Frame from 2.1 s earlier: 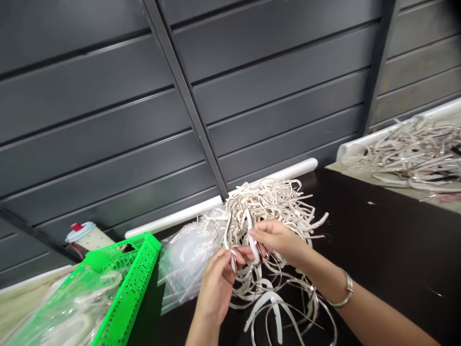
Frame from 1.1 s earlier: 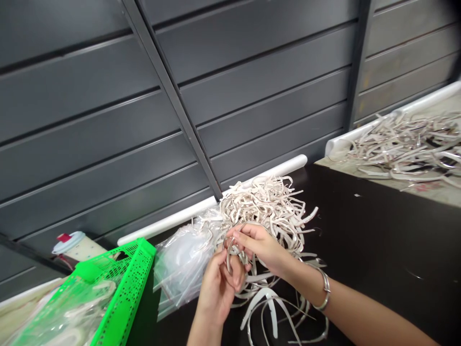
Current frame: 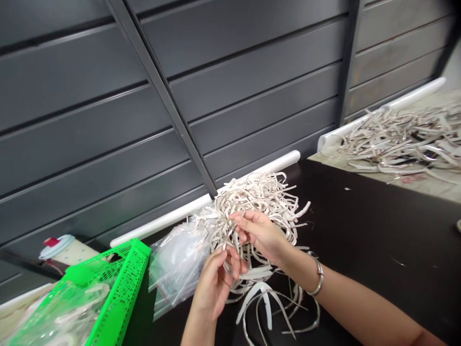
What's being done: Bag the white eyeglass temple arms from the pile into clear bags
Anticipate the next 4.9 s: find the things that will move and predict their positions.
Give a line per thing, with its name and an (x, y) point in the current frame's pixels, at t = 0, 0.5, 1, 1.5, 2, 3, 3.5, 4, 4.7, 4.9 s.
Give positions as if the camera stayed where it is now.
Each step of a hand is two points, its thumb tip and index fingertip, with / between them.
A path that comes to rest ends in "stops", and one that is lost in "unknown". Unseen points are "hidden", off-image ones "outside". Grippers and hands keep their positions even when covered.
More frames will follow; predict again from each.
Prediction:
white curved temple arm: (226, 242) (218, 237) (204, 231) (230, 236) (219, 234) (227, 235) (213, 236) (211, 237) (213, 240) (197, 243)
white curved temple arm: hidden hidden hidden hidden (264, 206) (238, 230) (234, 238) (237, 222) hidden hidden
left hand: (229, 248)/(236, 258) (218, 244)/(221, 256) (204, 242)/(210, 257) (240, 254)/(242, 251) (227, 247)/(231, 243) (236, 248)/(240, 241) (227, 246)/(234, 255) (223, 243)/(232, 245) (222, 250)/(226, 255) (199, 250)/(201, 265)
right hand: (234, 218)/(232, 220) (243, 206)/(239, 208) (281, 198)/(282, 204) (270, 236)/(275, 238) (261, 200)/(269, 204) (235, 223)/(244, 230) (233, 229)/(242, 235) (238, 227)/(242, 232) (229, 285)/(233, 294) (242, 237)/(239, 245)

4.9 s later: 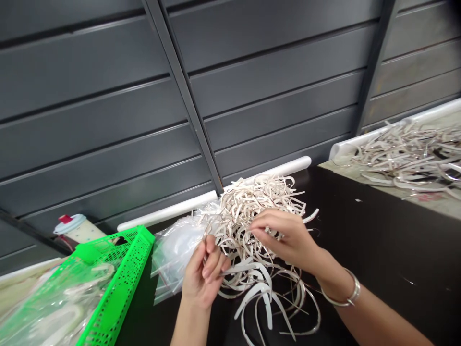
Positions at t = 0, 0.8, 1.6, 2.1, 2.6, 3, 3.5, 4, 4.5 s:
white curved temple arm: (207, 234) (202, 249) (250, 241) (240, 249) hidden hidden hidden hidden hidden
bunch of white temple arms: hidden hidden hidden (234, 244) (278, 188) (237, 207) (223, 230) (220, 234) (215, 235)
left hand: (209, 240)/(210, 254) (202, 232)/(209, 237) (251, 248)/(253, 265) (240, 236)/(241, 240) (252, 252)/(244, 230) (249, 250)/(258, 257) (227, 238)/(233, 228) (227, 240)/(229, 226) (222, 239)/(225, 247)
right hand: (254, 232)/(250, 239) (232, 267)/(238, 267) (260, 208)/(264, 212) (243, 251)/(247, 245) (270, 198)/(278, 201) (247, 229)/(246, 223) (239, 233)/(235, 235) (231, 244)/(227, 234) (231, 258)/(222, 236)

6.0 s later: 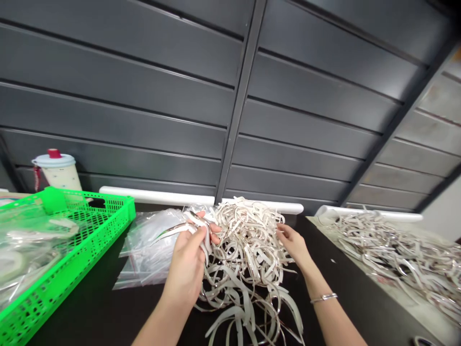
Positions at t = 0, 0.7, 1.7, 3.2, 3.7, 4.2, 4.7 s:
bunch of white temple arms: (196, 231) (198, 232) (196, 232) (189, 234) (195, 232) (197, 228) (206, 231)
left hand: (210, 225)/(203, 218) (208, 222)/(205, 219) (208, 222)/(210, 220) (205, 221)/(205, 221) (205, 221)/(205, 217) (209, 223)/(209, 218) (215, 228)/(217, 215)
right hand: (278, 229)/(277, 226) (271, 230)/(273, 229) (231, 236)/(229, 221) (275, 224)/(279, 231) (264, 222)/(263, 226) (245, 222)/(246, 228) (275, 217)/(269, 218)

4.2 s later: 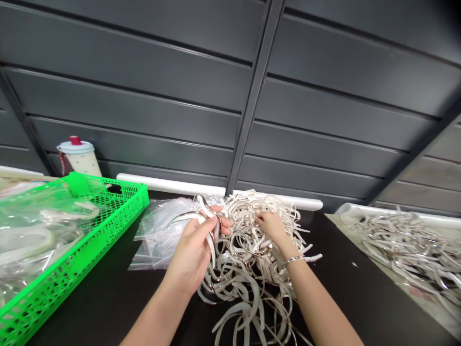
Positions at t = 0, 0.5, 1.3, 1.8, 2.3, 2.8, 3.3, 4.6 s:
bunch of white temple arms: (206, 221) (215, 224) (185, 220) (173, 221) (171, 224) (167, 221) (168, 221) (215, 226)
left hand: (219, 217)/(219, 211) (225, 222)/(228, 208) (196, 204)/(201, 203) (182, 204)/(188, 202) (179, 207)/(186, 206) (176, 206)/(185, 206) (176, 207)/(186, 207) (225, 213)/(227, 215)
right hand: (257, 216)/(258, 222) (294, 214)/(286, 215) (242, 217)/(234, 200) (237, 206)/(236, 201) (285, 245)/(266, 222) (228, 212)/(231, 211) (227, 205)/(230, 203) (300, 220)/(297, 224)

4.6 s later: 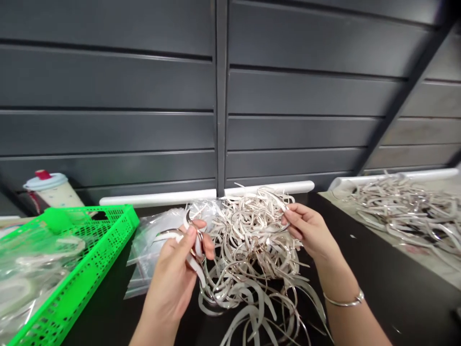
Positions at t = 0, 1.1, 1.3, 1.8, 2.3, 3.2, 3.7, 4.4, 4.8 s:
bunch of white temple arms: (190, 242) (221, 247) (220, 246) (213, 247) (220, 247) (222, 254) (224, 261) (211, 243) (205, 242)
white curved temple arm: (279, 203) (249, 261) (251, 244) (250, 226) (245, 256) (248, 258) (257, 278) (227, 247) hidden
left hand: (199, 225)/(204, 226) (248, 259)/(240, 256) (252, 259)/(244, 246) (248, 262)/(245, 246) (243, 262)/(242, 249) (251, 291)/(248, 269) (253, 296)/(256, 293) (226, 242)/(229, 250) (218, 240)/(224, 253)
right hand: (284, 211)/(283, 214) (260, 267)/(242, 270) (262, 260)/(254, 265) (258, 252)/(252, 257) (242, 271)/(249, 283) (277, 263)/(264, 271) (235, 287)/(229, 262) (233, 261)/(230, 251) (248, 237)/(241, 239)

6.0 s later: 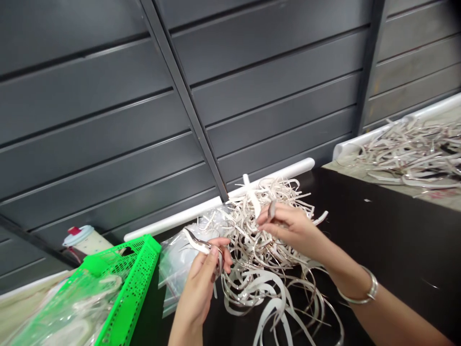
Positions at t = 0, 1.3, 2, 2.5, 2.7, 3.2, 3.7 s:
bunch of white temple arms: (204, 247) (200, 246) (198, 264) (202, 272) (199, 270) (197, 288) (196, 285)
white curved temple arm: (255, 202) (258, 217) (217, 270) (209, 277) (206, 274) hidden hidden
left hand: (218, 245)/(228, 243) (220, 245)/(224, 241) (214, 263)/(217, 273) (224, 331)/(237, 279) (209, 278)/(222, 295) (162, 256)/(165, 274) (165, 257)/(168, 275)
right hand: (262, 226)/(259, 226) (267, 217)/(266, 224) (242, 273)/(234, 276) (237, 306)/(233, 311) (238, 299)/(236, 289) (258, 238)/(251, 245) (249, 273)/(241, 274)

